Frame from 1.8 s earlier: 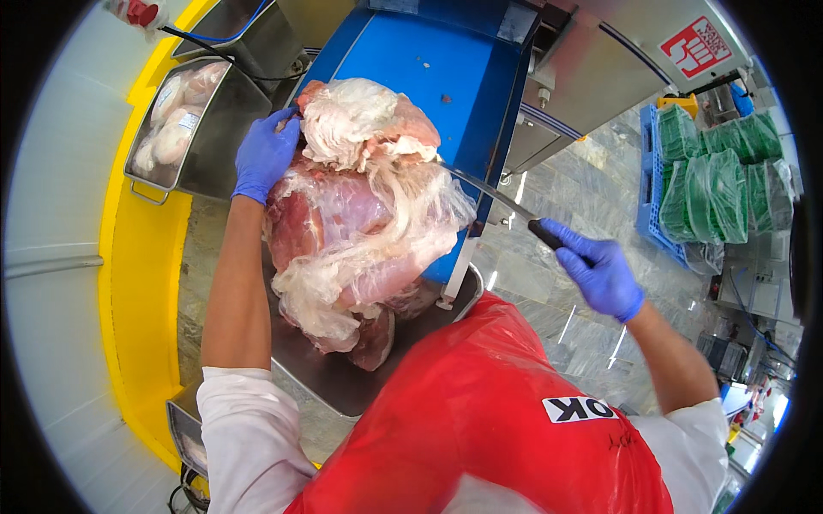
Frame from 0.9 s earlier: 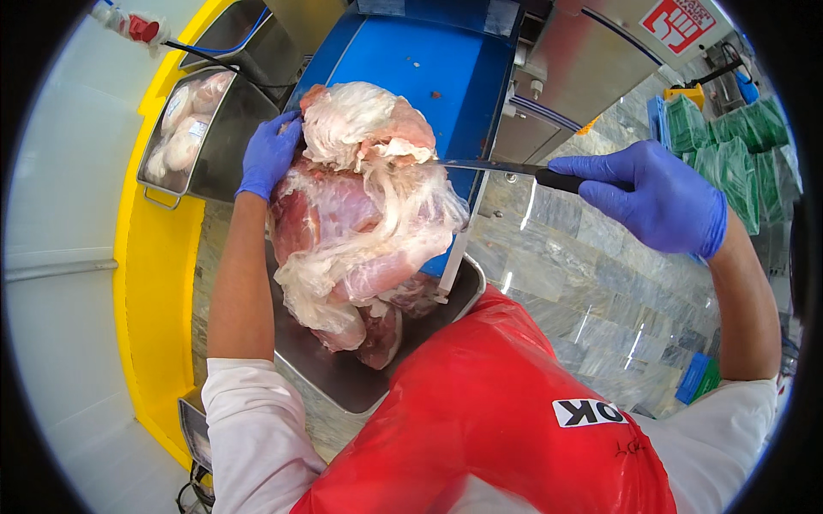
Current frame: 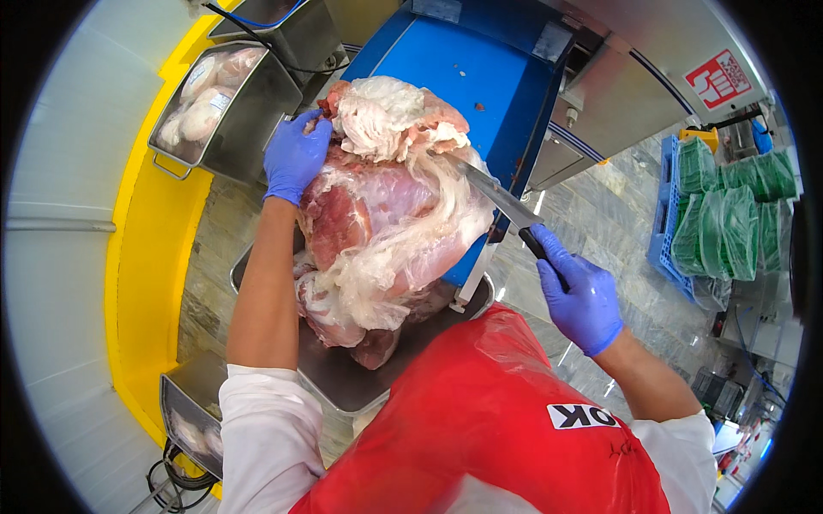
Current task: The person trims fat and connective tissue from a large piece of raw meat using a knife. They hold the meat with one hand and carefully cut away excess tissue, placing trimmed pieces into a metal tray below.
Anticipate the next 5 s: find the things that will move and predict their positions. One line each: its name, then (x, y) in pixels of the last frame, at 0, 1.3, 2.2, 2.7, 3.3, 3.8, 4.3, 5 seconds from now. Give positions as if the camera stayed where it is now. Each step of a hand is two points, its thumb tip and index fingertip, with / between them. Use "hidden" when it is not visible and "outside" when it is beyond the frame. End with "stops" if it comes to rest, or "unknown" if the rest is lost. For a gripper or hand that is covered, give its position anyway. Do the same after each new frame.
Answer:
black-handled knife: (509, 208) (494, 173) (492, 128) (517, 242) (558, 273) (520, 205) (495, 96) hidden
translucent plastic wrap: (405, 244) (405, 244) (410, 212) (392, 218) (430, 198) (412, 182) (412, 182) (418, 197)
left hand: (325, 122)/(313, 116) (307, 139)/(301, 137) (409, 133)/(384, 149) (392, 145)/(385, 153) (444, 196)/(438, 182) (402, 206)/(383, 194) (448, 153)/(381, 165) (424, 172)/(417, 180)
right hand: (541, 268)/(537, 228) (501, 234)/(511, 199) (513, 179)/(519, 147) (543, 298)/(549, 274) (577, 338)/(589, 316) (568, 241)/(567, 213) (539, 126)/(537, 104) (407, 148)/(372, 135)

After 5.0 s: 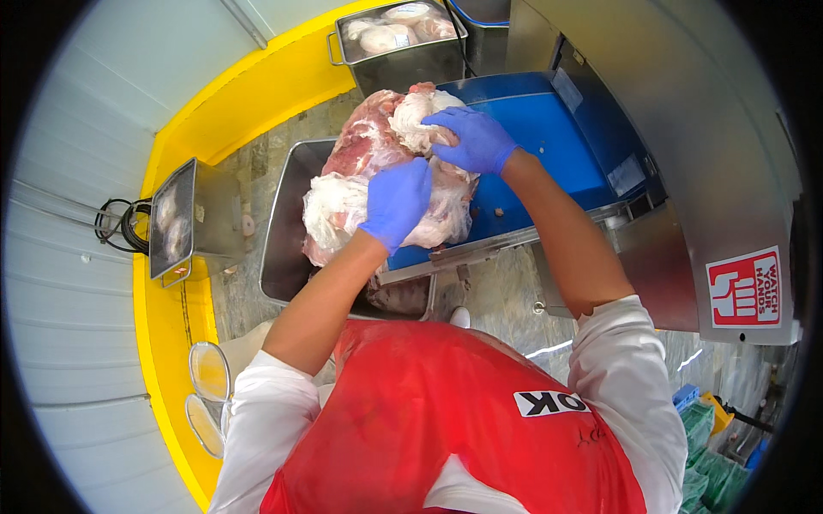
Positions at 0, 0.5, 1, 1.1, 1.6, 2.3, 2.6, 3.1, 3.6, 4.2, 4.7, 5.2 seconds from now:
large piece of raw meat: (392, 161) (385, 162) (398, 164) (400, 164) (403, 164) (409, 168) (405, 161) (389, 159) (382, 158) (383, 157) (389, 158) (395, 167)
translucent plastic wrap: (440, 209) (445, 214) (431, 224) (432, 224) (428, 212) (408, 201) (381, 199) (398, 201) (418, 212) (399, 232) (398, 253) (447, 257)
left hand: (428, 171)/(421, 174) (440, 169)/(426, 167) (425, 191)/(411, 196) (424, 194)/(410, 199) (416, 201)/(402, 198) (405, 220)/(389, 164) (386, 204)/(379, 176) (373, 201)/(377, 184) (401, 226)/(391, 214) (405, 174)/(392, 122) (437, 169)/(436, 107) (451, 166)/(422, 104)
right hand: (433, 149)/(422, 125) (427, 151)/(427, 125) (437, 161)/(438, 129) (437, 163)/(439, 130) (440, 149)/(447, 127) (387, 232)/(393, 230) (368, 233)/(377, 210) (419, 174)/(433, 139) (434, 163)/(447, 132) (419, 198)/(414, 191) (408, 182)/(404, 193) (498, 158)/(494, 185)

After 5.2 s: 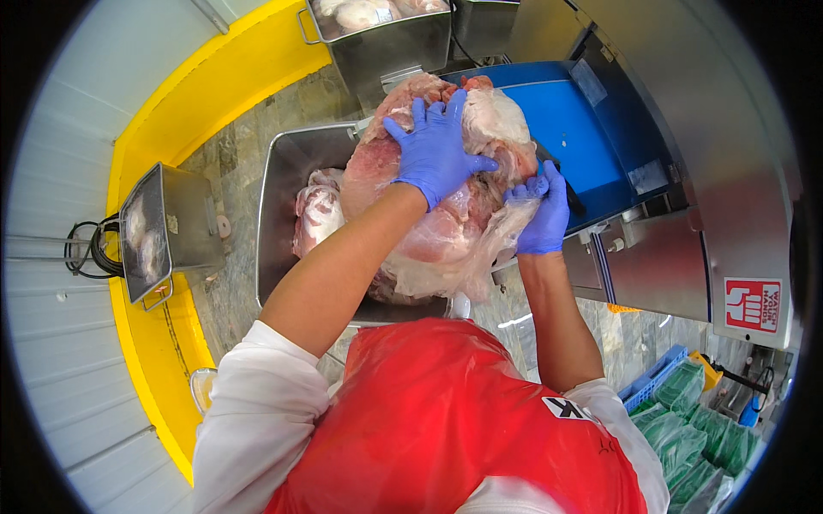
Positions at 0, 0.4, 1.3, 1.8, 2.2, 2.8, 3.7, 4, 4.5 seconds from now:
black-handled knife: (545, 157) (545, 157) (545, 157) (543, 158) (537, 140) (562, 236) (533, 306) (530, 301) (560, 283)
large piece of raw meat: (437, 170) (442, 172) (445, 158) (448, 167) (442, 161) (434, 157) (449, 152) stops
translucent plastic wrap: (476, 257) (476, 259) (408, 256) (406, 233) stops
left hand: (494, 167)/(459, 93) (494, 170)/(459, 93) (469, 149)/(427, 84) (468, 228)/(459, 174) (434, 228)/(414, 176) (388, 141)/(356, 112) (409, 107)/(391, 88) (414, 105)/(405, 90) (414, 104)/(408, 91)
right hand: (548, 162)/(547, 192) (551, 171)/(550, 200) (436, 218)/(453, 184) (545, 198)/(557, 181) (549, 185)/(549, 179) (586, 297)/(590, 286) (561, 377)/(571, 346) (560, 361)/(563, 325) (604, 340)/(602, 302)

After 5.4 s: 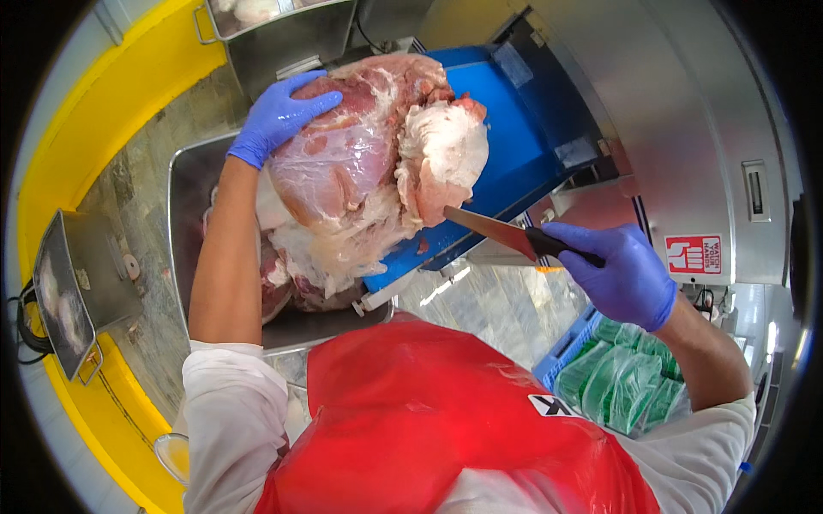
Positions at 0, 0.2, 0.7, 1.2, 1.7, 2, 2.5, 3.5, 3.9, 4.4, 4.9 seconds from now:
black-handled knife: (514, 238) (512, 229) (506, 234) (494, 224) (491, 246) (521, 256) (506, 229) (492, 205) (479, 197) (467, 193) (460, 194)
large piece of raw meat: (377, 148) (369, 136) (371, 143) (369, 136) (374, 135) (377, 138) (373, 142) (370, 136) (362, 143) (358, 140) (355, 139)
left hand: (338, 94)/(324, 75) (336, 89)/(326, 75) (332, 100)/(321, 80) (334, 86)/(328, 70) (336, 82)/(324, 68) (340, 83)/(327, 79) (340, 84)/(324, 88) (335, 84)/(324, 81) (329, 87)/(318, 83) (327, 87)/(316, 83) (323, 88)/(308, 82)
right hand: (568, 257)/(553, 230) (564, 254)/(548, 227) (558, 256)/(541, 229) (540, 232)/(525, 217) (533, 274)/(529, 250) (569, 289)/(563, 258) (547, 250)/(537, 220) (533, 205)/(543, 196) (515, 187)/(521, 177) (495, 185)/(498, 175) (480, 195)/(476, 182)

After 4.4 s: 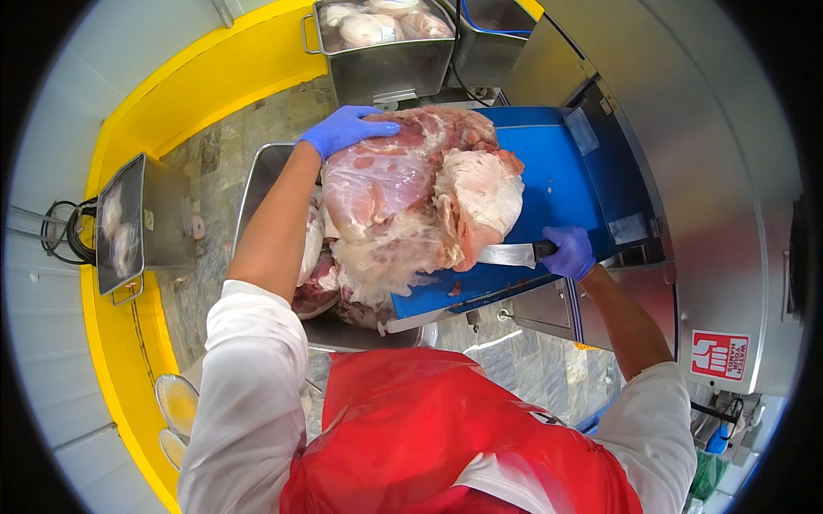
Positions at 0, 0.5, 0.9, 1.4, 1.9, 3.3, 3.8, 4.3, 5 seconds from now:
black-handled knife: (512, 254) (507, 254) (507, 241) (508, 231) (505, 231) (501, 235) (490, 232) (492, 226) (536, 302)
translucent plastic wrap: (383, 260) (383, 260) (383, 260) (368, 271) (367, 263) (394, 283) (386, 277) (372, 279) (368, 272)
left hand: (396, 130)/(391, 123) (393, 131)/(385, 120) (427, 182)/(409, 146) (426, 272)/(429, 263) (410, 249)/(410, 246) (429, 258)/(429, 250) (419, 253)/(424, 258) (412, 237)/(412, 244) (385, 239)/(392, 218)
right hand: (539, 252)/(545, 242) (526, 259)/(525, 246) (524, 253)/(525, 246) (527, 249)/(528, 240) (523, 249)/(525, 242) (524, 246)/(526, 238) (521, 246)/(523, 235) (524, 245)/(525, 234) (560, 334)/(571, 332)

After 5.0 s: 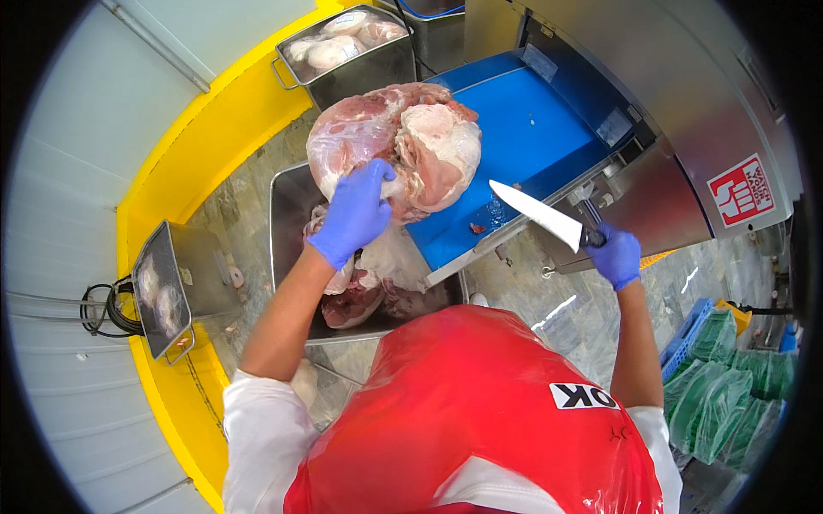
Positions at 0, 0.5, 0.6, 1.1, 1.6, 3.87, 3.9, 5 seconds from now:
black-handled knife: (550, 220) (529, 260) (515, 261) (496, 251) (474, 255) (505, 177) (503, 176) (539, 173)
left hand: (385, 195)/(384, 175) (369, 161)/(353, 122) (369, 160)/(355, 125) (364, 149)/(353, 110) (388, 104)/(364, 96) (373, 114)/(355, 111) (374, 114)/(357, 111) (442, 192)/(415, 158)
right hand: (585, 242)/(595, 238) (557, 293)/(566, 284) (547, 293)/(557, 283) (532, 298)/(535, 272) (508, 313)/(500, 277) (547, 156)/(551, 147) (546, 152)/(550, 144) (591, 167)/(594, 163)

